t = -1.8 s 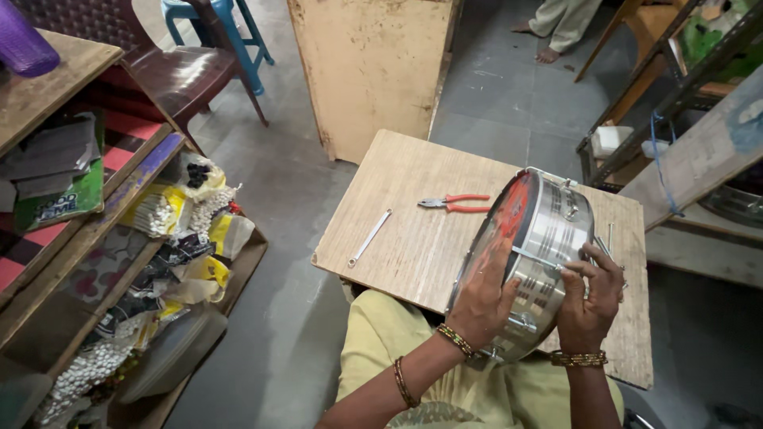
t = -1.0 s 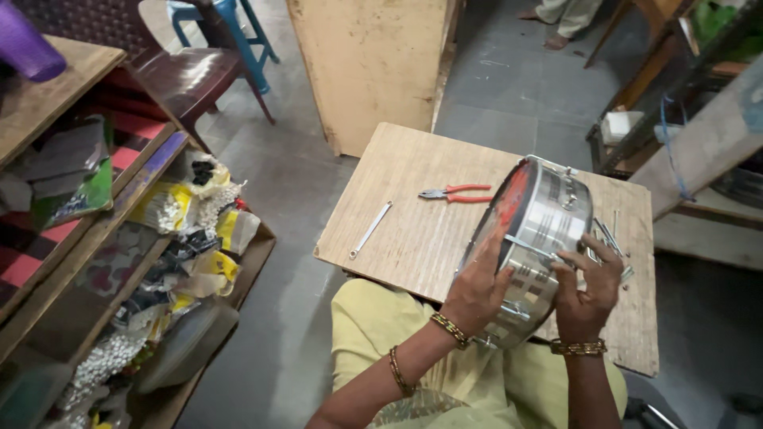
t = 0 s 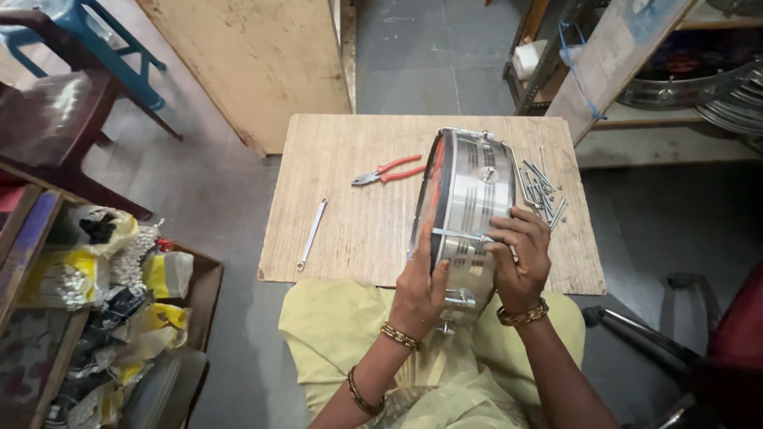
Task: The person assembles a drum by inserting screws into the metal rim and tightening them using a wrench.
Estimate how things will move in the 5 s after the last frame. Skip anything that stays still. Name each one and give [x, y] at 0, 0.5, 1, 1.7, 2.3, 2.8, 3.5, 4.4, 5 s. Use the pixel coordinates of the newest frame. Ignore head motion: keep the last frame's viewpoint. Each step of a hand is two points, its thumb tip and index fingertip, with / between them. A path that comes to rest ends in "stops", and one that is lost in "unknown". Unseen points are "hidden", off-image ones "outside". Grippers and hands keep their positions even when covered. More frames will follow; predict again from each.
steel drum with printed red head: [465, 224] [463, 224] [468, 219] [461, 219] [464, 223] [466, 224] [474, 233] [460, 234] [449, 240]
metal hook bolt: hidden hidden [565, 240] [565, 240] [565, 240] [516, 255] hidden [541, 195] [459, 175]
left hand: [444, 262]/[423, 222] [430, 271]/[410, 236] [435, 208]/[417, 169] [427, 211]/[414, 175] [429, 211]/[417, 174] [431, 213]/[421, 178] [439, 217]/[427, 181] [438, 221]/[425, 181] [433, 227]/[415, 185]
right hand: [490, 240]/[492, 236] [476, 254]/[483, 246] [456, 263]/[468, 248] [452, 272]/[461, 258] [481, 264]/[482, 254] [525, 260]/[525, 255] [527, 259]/[530, 252] [542, 196]/[545, 174] [460, 176]/[456, 133]

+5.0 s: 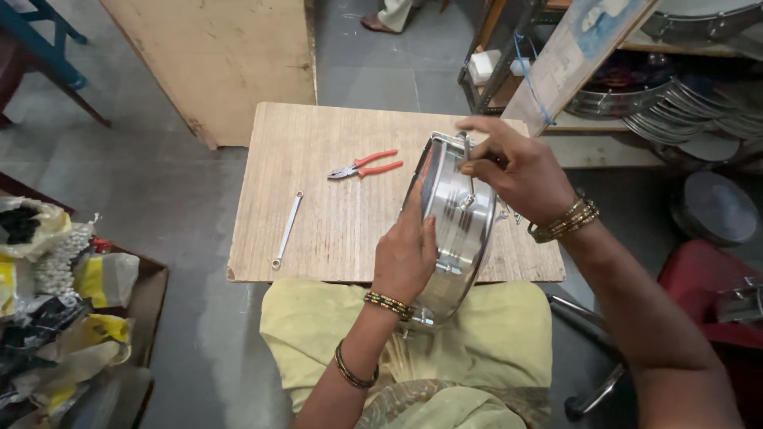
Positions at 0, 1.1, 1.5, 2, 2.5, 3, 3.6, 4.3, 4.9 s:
steel drum with printed red head: [448, 232] [440, 236] [452, 243] [455, 240] [470, 228] [482, 228] [470, 231] [461, 232] [456, 231]
metal hook bolt: [469, 167] [448, 187] [444, 201] [454, 208] [480, 204] [488, 199] [471, 202] [462, 200] [465, 202]
small metal nut: hidden hidden hidden hidden hidden hidden [510, 212] [484, 205] [482, 204]
left hand: [431, 221]/[416, 178] [438, 228]/[413, 178] [439, 219]/[420, 166] [431, 213]/[419, 171] [449, 214]/[426, 175] [457, 215]/[443, 178] [454, 215]/[435, 189] [448, 209]/[435, 192] [450, 210]/[446, 198]
right hand: [466, 169]/[464, 126] [459, 200]/[438, 172] [450, 210]/[433, 188] [509, 211]/[510, 186] [485, 244]/[489, 237] [484, 242]/[482, 238] [512, 218]/[515, 205] [486, 212]/[490, 196] [486, 205]/[485, 197]

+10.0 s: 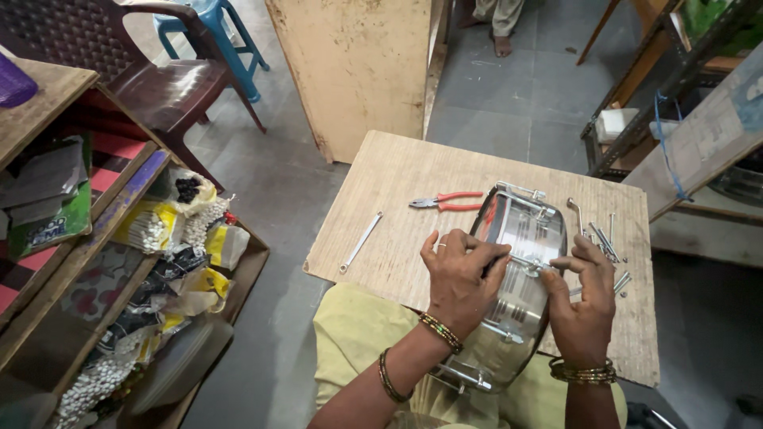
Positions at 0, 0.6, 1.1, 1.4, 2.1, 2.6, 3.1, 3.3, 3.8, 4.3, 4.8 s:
metal hook bolt: [522, 262] [521, 261] [522, 264] [526, 267] [525, 267] [516, 269] [513, 264] [518, 266] [515, 266] [510, 269] [505, 274]
small metal nut: [544, 268] [543, 267] [539, 270] [543, 277] [544, 278] [537, 278] [537, 275] [545, 278] [540, 275] [533, 280] [530, 287]
left hand: [508, 261]/[506, 250] [507, 262]/[506, 250] [510, 267]/[510, 253] [511, 270]/[511, 257] [508, 271]/[508, 257] [506, 272]/[500, 253] [503, 269]/[491, 246] [507, 271]/[495, 249] [506, 270]/[493, 250] [503, 274]/[483, 256] [499, 279]/[480, 259]
right hand: [548, 271]/[555, 263] [547, 270]/[552, 262] [548, 272]/[553, 265] [558, 278]/[583, 245] [549, 279]/[577, 249] [538, 285]/[547, 274] [544, 284]/[551, 274] [548, 283]/[556, 273] [546, 276]/[551, 272] [536, 288]/[543, 279] [529, 297]/[539, 285]

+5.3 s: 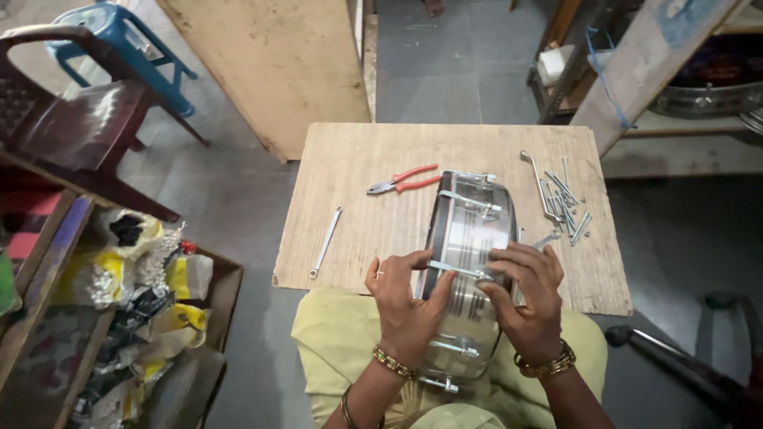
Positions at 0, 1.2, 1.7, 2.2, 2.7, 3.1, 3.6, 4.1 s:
metal hook bolt: [457, 269] [468, 285] [474, 291] [475, 290] [474, 290] [474, 295] [475, 301] [468, 282]
small metal nut: [482, 275] [487, 289] [494, 296] [494, 296] [495, 295] [494, 301] [497, 307] [489, 286]
left hand: [451, 275]/[430, 256] [460, 235]/[447, 196] [464, 237]/[450, 198] [464, 240]/[450, 199] [464, 240]/[449, 199] [464, 243]/[450, 201] [464, 250]/[451, 208] [456, 229]/[432, 179]
right hand: [484, 283]/[492, 270] [489, 296]/[493, 286] [508, 224]/[508, 217] [508, 221]/[505, 217] [506, 221]/[506, 213] [509, 226]/[506, 220] [501, 241]/[503, 225] [529, 252]/[524, 229]

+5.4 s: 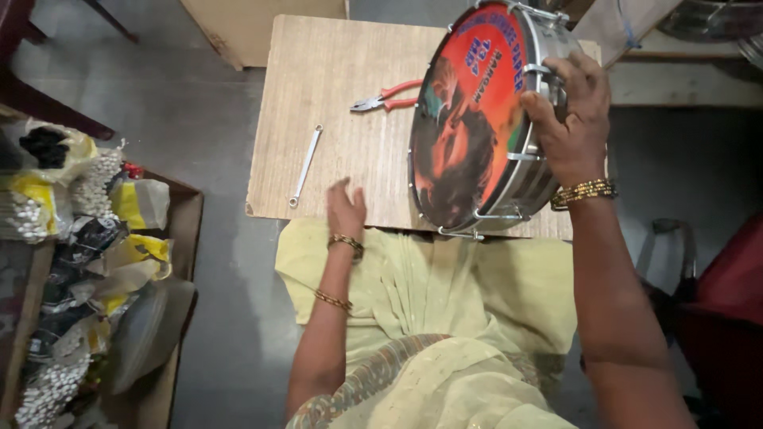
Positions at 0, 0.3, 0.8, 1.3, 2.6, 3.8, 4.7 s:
steel drum with printed red head: [489, 119] [481, 121] [476, 134] [478, 140] [488, 131] [487, 129] [484, 138]
small open-end wrench: [594, 172] [594, 172] [594, 172] [594, 172] hidden [516, 160] [533, 203]
left hand: [357, 190]/[344, 180] [307, 199]/[297, 192] [332, 189]/[321, 176] [479, 127]/[473, 78] [480, 123]/[471, 76] [488, 131]/[482, 78] [476, 80]/[459, 32]
right hand: [524, 98]/[551, 65] [519, 101]/[544, 67] [449, 130]/[481, 89] [505, 139]/[523, 103] [525, 199]/[525, 196] [512, 173]/[512, 176] [545, 192]/[555, 187]

